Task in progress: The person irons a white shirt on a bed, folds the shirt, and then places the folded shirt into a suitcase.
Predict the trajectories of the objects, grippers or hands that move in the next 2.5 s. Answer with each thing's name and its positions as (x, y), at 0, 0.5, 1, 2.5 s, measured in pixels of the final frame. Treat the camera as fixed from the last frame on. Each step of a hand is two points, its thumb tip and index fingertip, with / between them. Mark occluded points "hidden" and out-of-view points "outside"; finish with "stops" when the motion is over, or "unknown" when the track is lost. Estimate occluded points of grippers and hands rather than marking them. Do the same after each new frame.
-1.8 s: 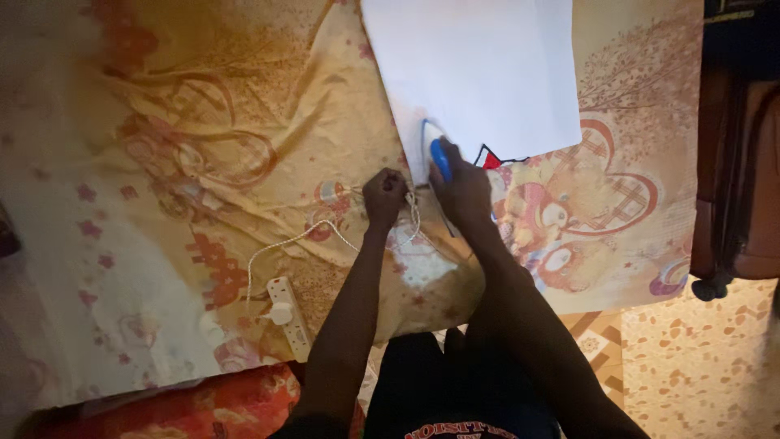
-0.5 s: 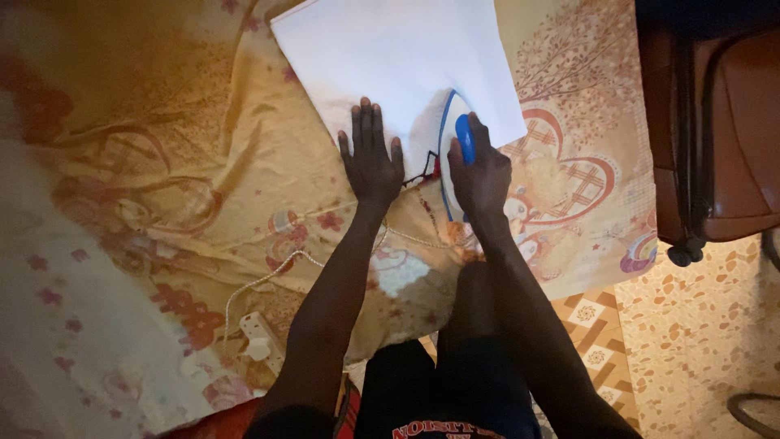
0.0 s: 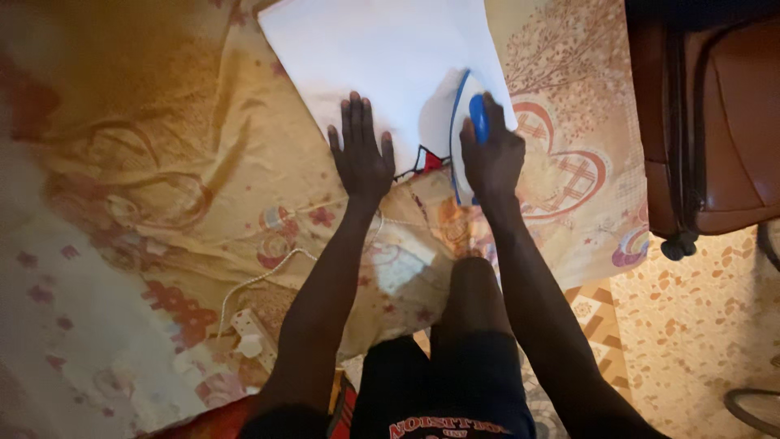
blue and white iron: (472, 140) (482, 144) (381, 173) (241, 174)
left hand: (385, 132)/(362, 98) (385, 134)/(362, 99) (394, 254)/(361, 233) (361, 136)/(308, 132)
right hand: (467, 118)/(485, 89) (482, 124)/(505, 102) (387, 195)/(403, 178) (372, 92)/(378, 56)

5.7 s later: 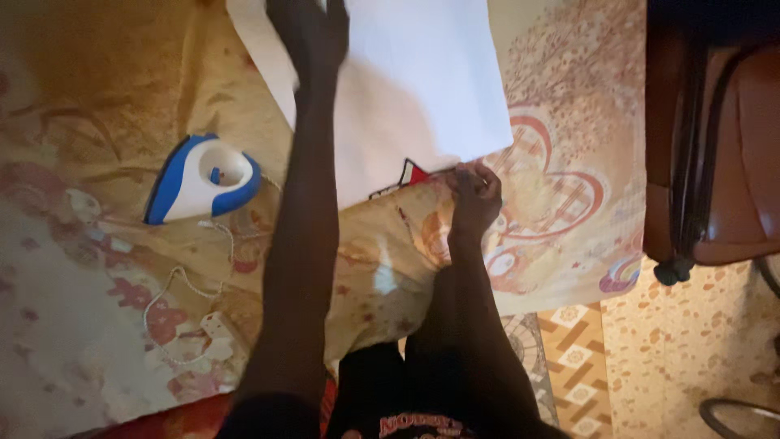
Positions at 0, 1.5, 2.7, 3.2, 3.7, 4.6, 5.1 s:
blue and white iron: (204, 180) (204, 180) (204, 180) (204, 180) (204, 180) (195, 180) (365, 181)
white shirt with red and black print: (396, 83) (380, 76) (417, 124) stops
left hand: (330, 0)/outside (271, 77)/(252, 77) (325, 130)/(306, 119) (388, 134)/(350, 100) (371, 137)/(341, 100) (249, 256)/(255, 249) (312, 196)/(312, 193)
right hand: (464, 168)/(476, 163) (483, 18)/(505, 2) (496, 111)/(510, 100) (448, 127)/(493, 92) (461, 119)/(494, 83) (226, 212)/(222, 183) (352, 183)/(387, 144)

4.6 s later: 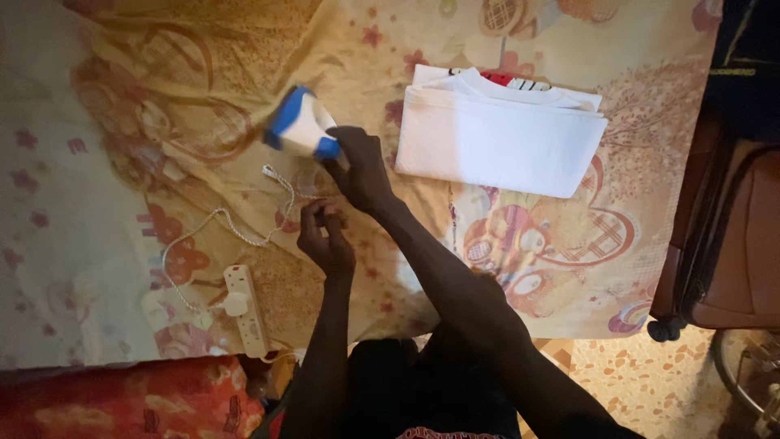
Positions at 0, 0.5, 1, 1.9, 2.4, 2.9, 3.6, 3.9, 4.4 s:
blue and white iron: (302, 126) (462, 165) (471, 155) (469, 171) (441, 148) (433, 136) (491, 154) (510, 138) (529, 138)
left hand: (327, 208)/(330, 206) (413, 165)/(409, 164) (439, 133)/(447, 111) (436, 133)/(436, 102) (406, 112)/(395, 114) (395, 106)/(392, 117) (448, 125)/(455, 102) (464, 117)/(467, 75) (468, 116)/(470, 74)
right hand: (321, 162)/(330, 134) (456, 162)/(490, 138) (469, 144)/(497, 118) (467, 162)/(493, 138) (438, 136)/(462, 109) (427, 129)/(452, 101) (487, 147)/(514, 123) (505, 132)/(536, 109) (525, 131)/(557, 107)

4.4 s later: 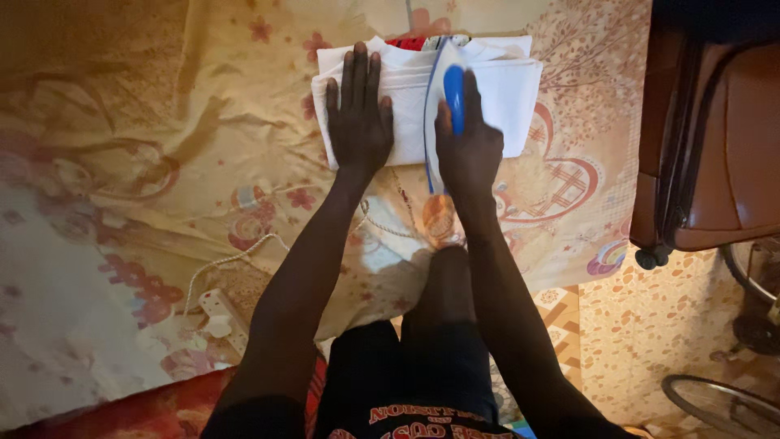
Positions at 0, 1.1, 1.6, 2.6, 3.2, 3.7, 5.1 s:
blue and white iron: (448, 116) (483, 126) (484, 128) (481, 124) (482, 117) (482, 121) (518, 120)
left hand: (385, 100)/(372, 54) (286, 190)/(273, 35) (295, 272)/(282, 117) (394, 179)/(382, 85) (447, 76)/(428, 35) (435, 109)/(420, 89) (432, 108)/(421, 77)
right hand: (442, 109)/(470, 75) (477, 115)/(508, 82) (479, 117)/(509, 84) (474, 112)/(505, 75) (475, 106)/(506, 72) (473, 113)/(507, 78) (515, 109)/(549, 80)

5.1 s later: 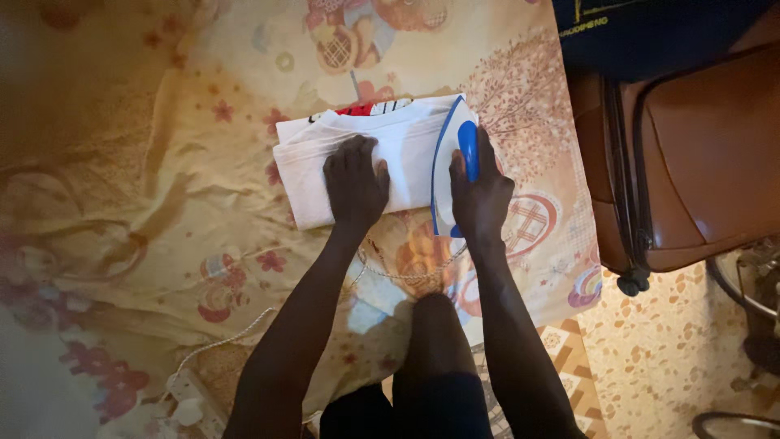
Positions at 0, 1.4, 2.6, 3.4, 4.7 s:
blue and white iron: (459, 167) (351, 212) (296, 212) (351, 191) (405, 180)
left hand: (384, 165)/(370, 140) (311, 189)/(276, 172) (280, 200)/(279, 196) (310, 187)/(294, 164) (371, 176)/(355, 137)
right hand: (455, 158)/(478, 131) (343, 204)/(358, 169) (287, 210)/(297, 169) (342, 191)/(357, 155) (397, 172)/(418, 141)

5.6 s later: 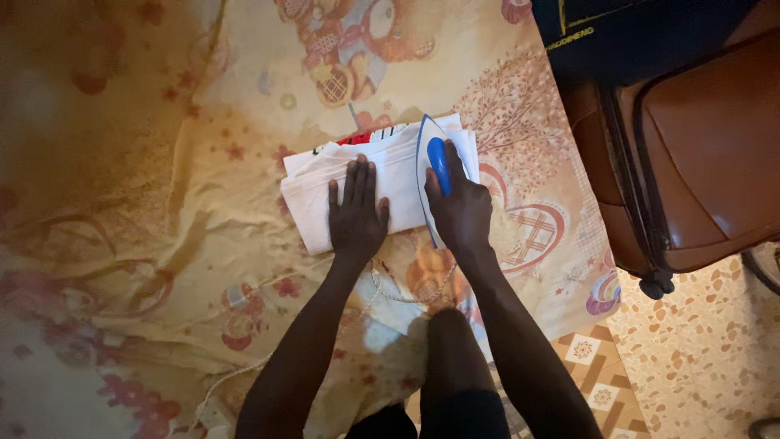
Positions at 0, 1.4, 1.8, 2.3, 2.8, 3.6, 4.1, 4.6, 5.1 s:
blue and white iron: (436, 179) (414, 190) (430, 181) (449, 196) (379, 237) (221, 210) stops
white shirt with red and black print: (383, 182) (383, 182) (383, 182) (383, 182) (383, 182) (383, 182) (383, 182) (395, 181) (371, 158)
left hand: (385, 198)/(369, 162) (382, 198)/(368, 163) (383, 197)/(367, 161) (382, 199)/(366, 163) (335, 270)/(328, 264) (221, 306)/(209, 306) (333, 220)/(302, 183) (324, 183)/(320, 166) (319, 233)/(319, 214)
right hand: (428, 175)/(448, 143) (406, 189)/(424, 158) (422, 177)/(441, 147) (448, 182)/(475, 159) (370, 244)/(387, 242) (235, 249)/(236, 228) (397, 179)/(387, 130) (448, 169)/(443, 132) (476, 177)/(459, 160)

